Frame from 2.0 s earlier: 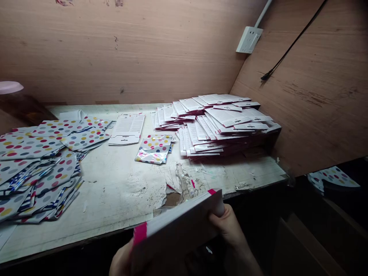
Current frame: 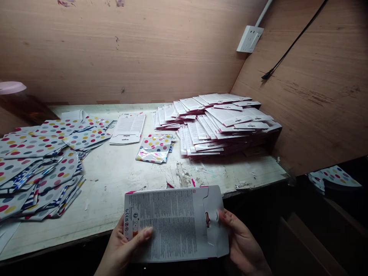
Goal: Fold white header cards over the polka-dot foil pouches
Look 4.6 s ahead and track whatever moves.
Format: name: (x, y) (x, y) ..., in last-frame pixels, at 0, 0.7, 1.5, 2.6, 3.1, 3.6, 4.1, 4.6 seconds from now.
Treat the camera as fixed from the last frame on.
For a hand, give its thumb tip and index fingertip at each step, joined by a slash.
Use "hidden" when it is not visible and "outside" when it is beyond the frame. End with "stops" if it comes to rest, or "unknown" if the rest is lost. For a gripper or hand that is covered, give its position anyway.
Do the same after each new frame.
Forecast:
stack of white card sleeves: (174, 225) (173, 227) (172, 222) (166, 220) (167, 226) (173, 225) (152, 213) (124, 182)
left hand: (156, 225)/(145, 214) (151, 232)/(138, 218) (158, 226)/(144, 214) (143, 227)/(132, 210) (146, 232)/(134, 209) (152, 227)/(142, 216) (123, 213)/(126, 200) (108, 150)/(111, 153)
right hand: (218, 211)/(213, 209) (217, 226)/(210, 199) (218, 210)/(215, 216) (233, 215)/(224, 204) (210, 217)/(211, 218) (222, 210)/(212, 208) (228, 205)/(223, 201) unknown

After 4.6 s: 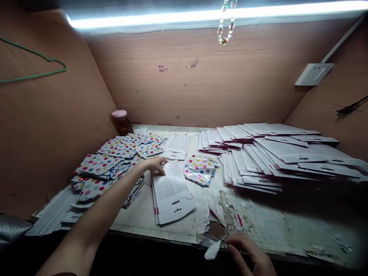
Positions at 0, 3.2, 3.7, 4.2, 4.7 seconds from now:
stack of white card sleeves: (171, 193) (161, 183) stops
white card sleeve: hidden hidden (129, 218) (154, 221) (169, 212)
polka-dot foil pouch: (200, 170) (174, 232) (183, 237) hidden hidden

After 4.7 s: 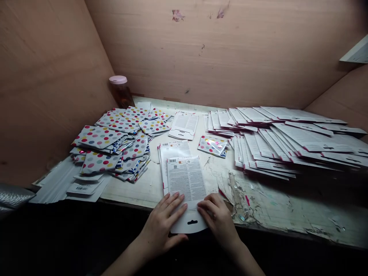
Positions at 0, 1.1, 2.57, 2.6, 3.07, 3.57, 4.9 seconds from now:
white card sleeve: (186, 192) (186, 192) (189, 170) (194, 155) (263, 112) (254, 114) (254, 114)
white card sleeve: hidden hidden hidden hidden (178, 168) (180, 170) (145, 192)
left hand: (186, 231)/(190, 204) (187, 235)/(185, 201) (172, 198)/(170, 177) (171, 193)/(165, 171) (167, 173)/(159, 164) (179, 190)/(165, 177) (143, 178)/(152, 170)
right hand: (202, 204)/(199, 206) (200, 201)/(200, 206) (210, 184)/(200, 167) (211, 172)/(201, 157) (255, 117)/(247, 114) (205, 192)/(196, 183) (204, 149)/(204, 140)

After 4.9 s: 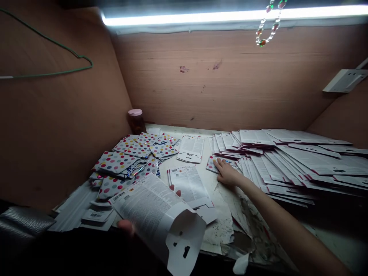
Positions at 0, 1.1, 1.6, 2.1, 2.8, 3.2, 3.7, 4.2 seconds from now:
white card sleeve: (158, 219) hidden (186, 219) (199, 217) (196, 209) (193, 206) (191, 207) (195, 211)
polka-dot foil pouch: (221, 165) (205, 234) hidden hidden hidden hidden hidden hidden
right hand: (212, 171)/(211, 162) (195, 275)/(188, 234) (205, 275)/(192, 246) (231, 227)/(221, 226) outside/(198, 244) (209, 217)/(205, 219) (206, 219)/(204, 222) (208, 270)/outside

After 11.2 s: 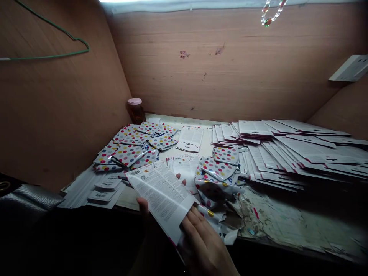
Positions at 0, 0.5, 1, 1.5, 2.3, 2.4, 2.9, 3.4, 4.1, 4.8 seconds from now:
white card sleeve: hidden (180, 205) (179, 195) (178, 195) (179, 196) (179, 197) (181, 192) (181, 188) (213, 184) (258, 125)
right hand: (193, 244)/(189, 216) (194, 232)/(190, 216) (195, 204)/(194, 208) (194, 205)/(193, 208) (194, 204)/(195, 208) (194, 203)/(194, 208) (200, 234)/(193, 228) (188, 206)/(187, 208) (245, 203)/(231, 184) (254, 182)/(255, 165)

